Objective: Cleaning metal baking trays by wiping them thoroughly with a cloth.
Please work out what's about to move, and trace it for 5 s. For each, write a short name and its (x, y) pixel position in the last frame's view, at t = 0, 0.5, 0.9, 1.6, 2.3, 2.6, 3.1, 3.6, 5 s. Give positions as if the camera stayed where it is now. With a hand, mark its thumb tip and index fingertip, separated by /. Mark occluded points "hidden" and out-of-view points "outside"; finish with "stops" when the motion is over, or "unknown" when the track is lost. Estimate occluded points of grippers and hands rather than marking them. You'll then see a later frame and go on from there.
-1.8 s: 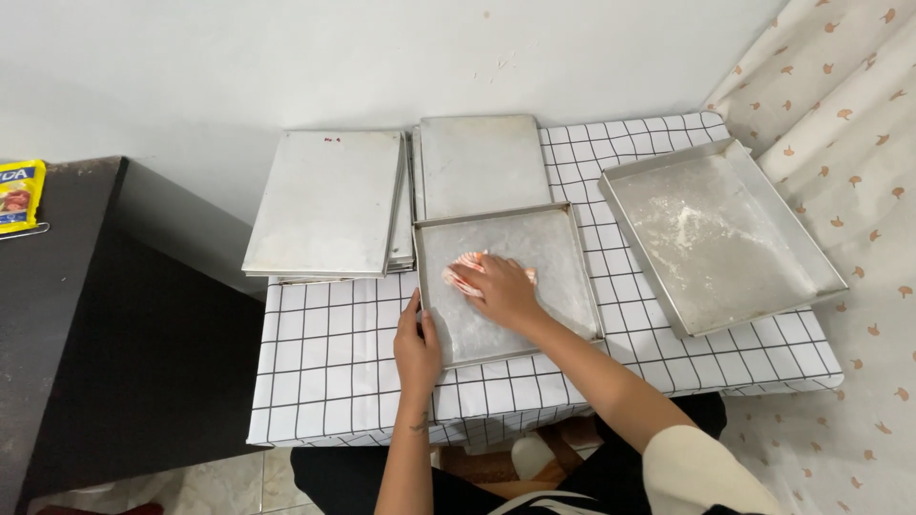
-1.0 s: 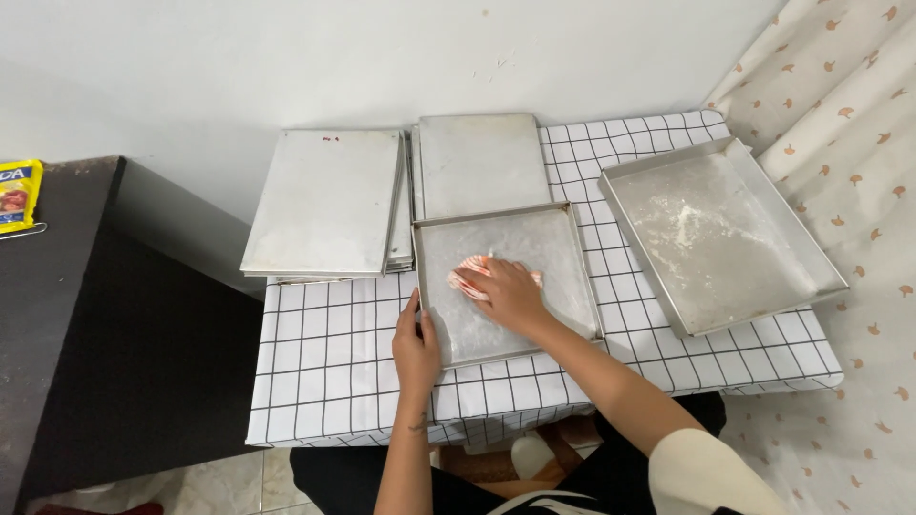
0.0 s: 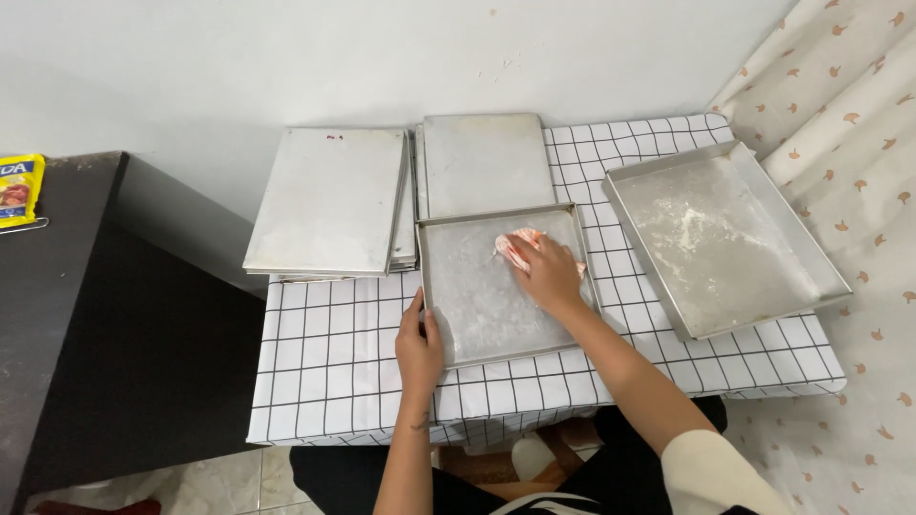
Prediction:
orange and white cloth: (525, 249) (497, 275) (487, 246) (475, 260) (475, 254) (522, 244) (492, 272) (466, 267) (440, 240)
right hand: (514, 263)/(509, 237) (488, 294)/(478, 272) (474, 264)/(470, 236) (465, 279)/(456, 254) (466, 271)/(456, 247) (510, 258)/(505, 234) (483, 294)/(472, 269) (456, 285)/(444, 262) (436, 253)/(424, 238)

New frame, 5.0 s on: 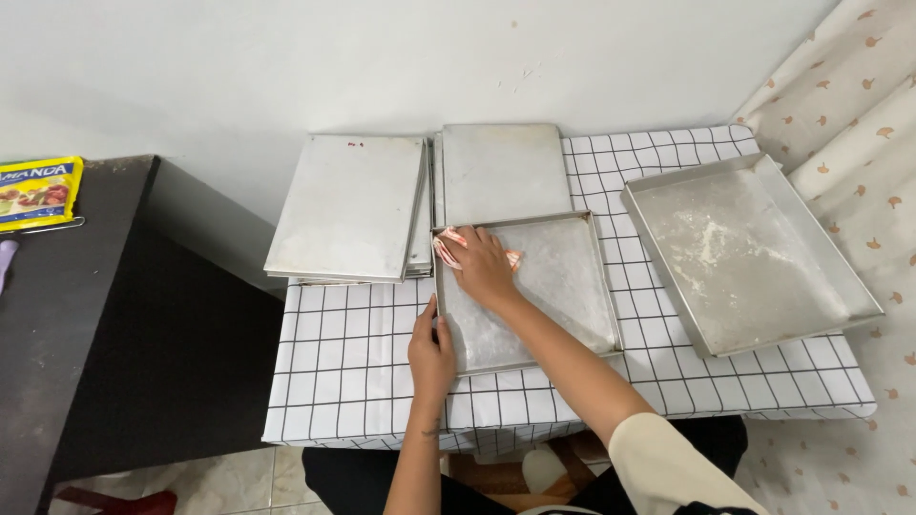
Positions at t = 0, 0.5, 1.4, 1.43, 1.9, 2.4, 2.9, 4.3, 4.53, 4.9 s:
orange and white cloth: (458, 248) (512, 299) (510, 263) (504, 256) (477, 305) (457, 258) (523, 267) (505, 250) (482, 297) (507, 260)
right hand: (453, 260)/(442, 244) (516, 319)/(496, 301) (508, 281)/(495, 263) (502, 276)/(488, 258) (470, 326)/(465, 315) (453, 275)/(449, 267) (523, 281)/(509, 267) (508, 267)/(488, 247) (488, 315)/(464, 303) (512, 276)/(492, 263)

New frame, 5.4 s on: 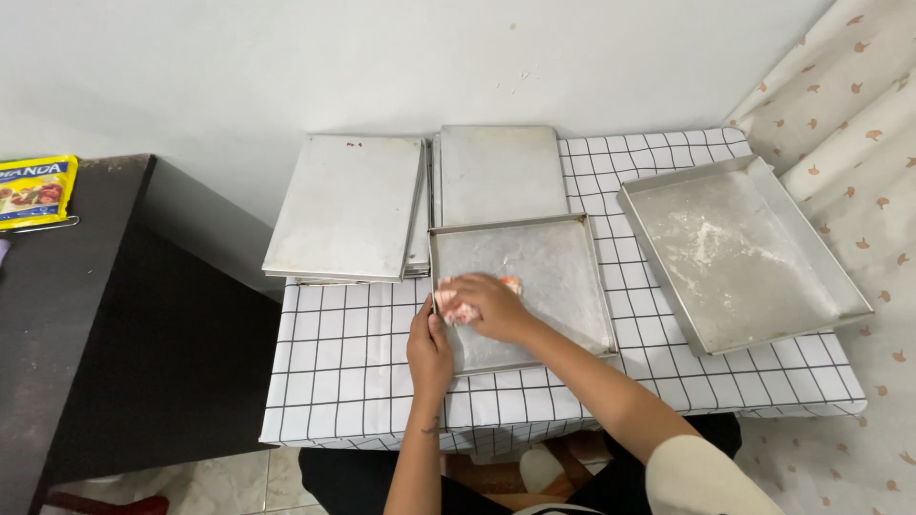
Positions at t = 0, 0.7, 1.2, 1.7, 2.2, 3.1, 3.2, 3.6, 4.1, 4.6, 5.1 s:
orange and white cloth: (462, 299) (462, 296) (506, 250) (498, 248) (489, 281) (580, 284) (587, 305) (592, 362) (524, 291) (455, 251) (512, 305)
right hand: (465, 316)/(452, 310) (459, 314)/(450, 307) (496, 271)/(496, 242) (495, 269)/(483, 242) (482, 302)/(473, 275) (568, 287)/(576, 284) (573, 315)/(580, 314) (548, 360)/(554, 374) (518, 298)/(522, 275) (446, 272)/(440, 245) (515, 321)/(496, 316)

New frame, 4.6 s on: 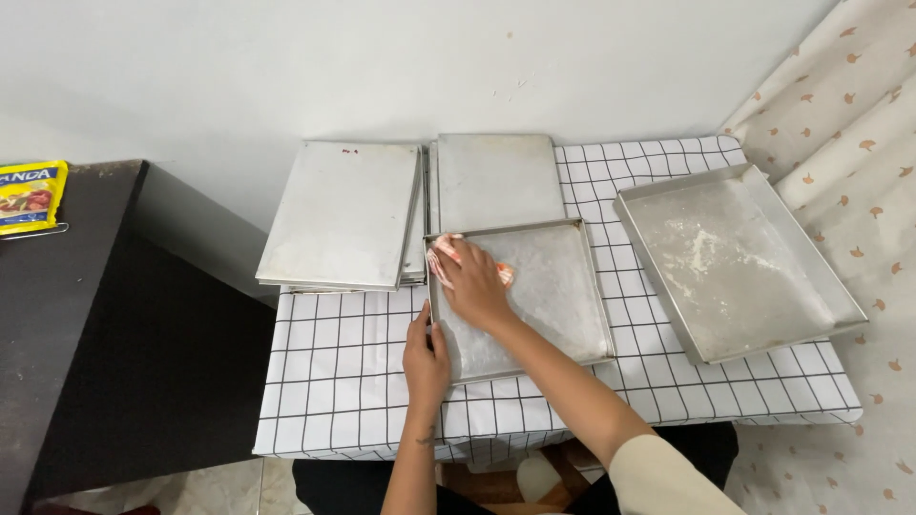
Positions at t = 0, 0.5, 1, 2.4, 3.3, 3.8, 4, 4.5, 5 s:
orange and white cloth: (452, 259) (510, 314) (452, 276) (501, 252) (456, 257) (544, 249) (502, 276) (560, 251) (582, 324)
right hand: (443, 280)/(437, 253) (513, 330)/(494, 325) (447, 296)/(435, 281) (489, 269)/(482, 244) (447, 281)/(438, 253) (539, 261)/(530, 239) (489, 298)/(484, 270) (546, 264)/(551, 238) (579, 332)/(585, 316)

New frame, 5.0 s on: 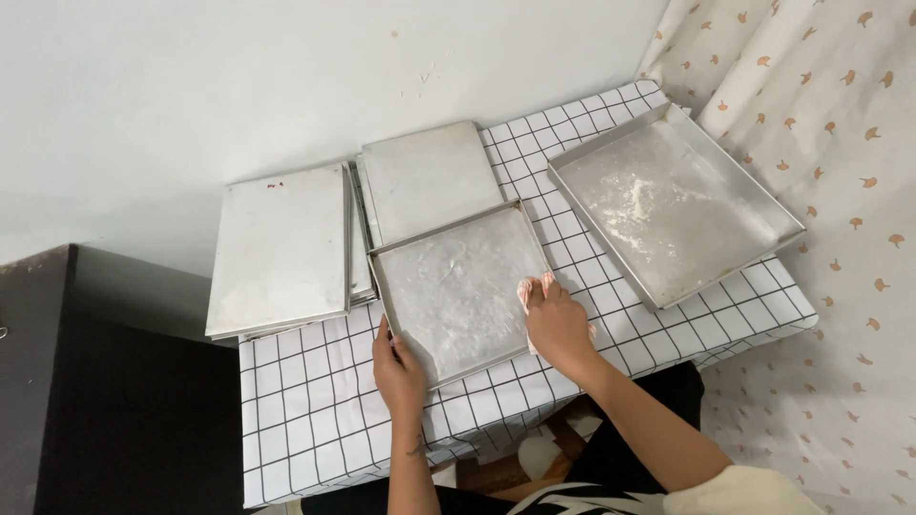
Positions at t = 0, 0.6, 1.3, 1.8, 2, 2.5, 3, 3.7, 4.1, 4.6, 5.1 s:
orange and white cloth: (540, 299) (407, 293) (417, 259) (432, 326) (459, 268) (422, 328) (410, 270) (401, 275) (413, 316) (406, 267) (480, 242)
right hand: (538, 307)/(542, 290) (411, 308)/(395, 291) (417, 277)/(396, 257) (434, 346)/(415, 343) (462, 289)/(441, 267) (432, 348)/(409, 345) (411, 286)/(388, 271) (411, 288)/(385, 288) (427, 330)/(404, 330) (417, 286)/(389, 274) (486, 262)/(463, 239)

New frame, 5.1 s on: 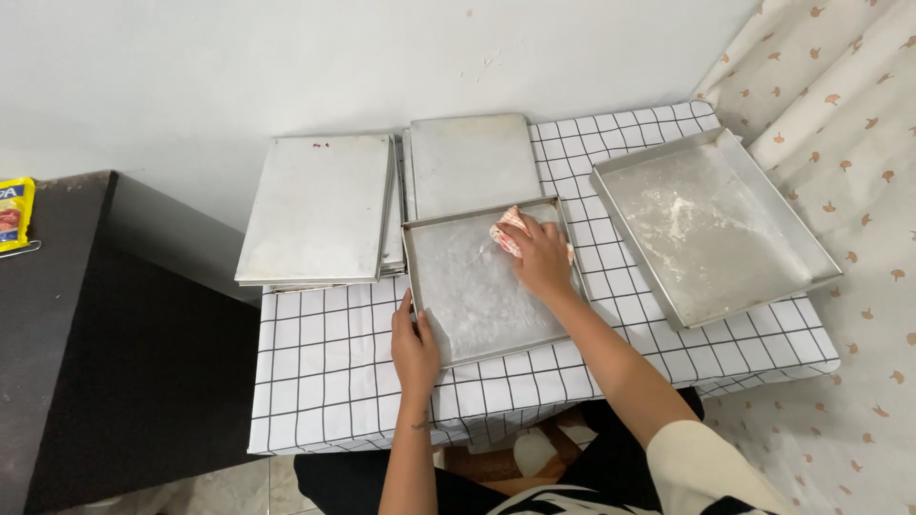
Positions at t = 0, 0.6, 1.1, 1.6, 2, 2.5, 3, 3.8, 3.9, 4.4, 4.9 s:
orange and white cloth: (517, 233) (453, 242) (478, 265) (457, 240) (549, 225) (567, 295) (482, 351) (457, 238) (449, 252) (474, 234) (434, 271)
right hand: (519, 254)/(500, 227) (459, 259)/(437, 244) (474, 286)/(461, 257) (460, 253)/(441, 241) (534, 220)/(536, 215) (560, 297)/(559, 293) (482, 359)/(474, 356) (458, 253)/(445, 234) (451, 265)/(432, 252) (478, 246)/(461, 225) (431, 283)/(417, 272)

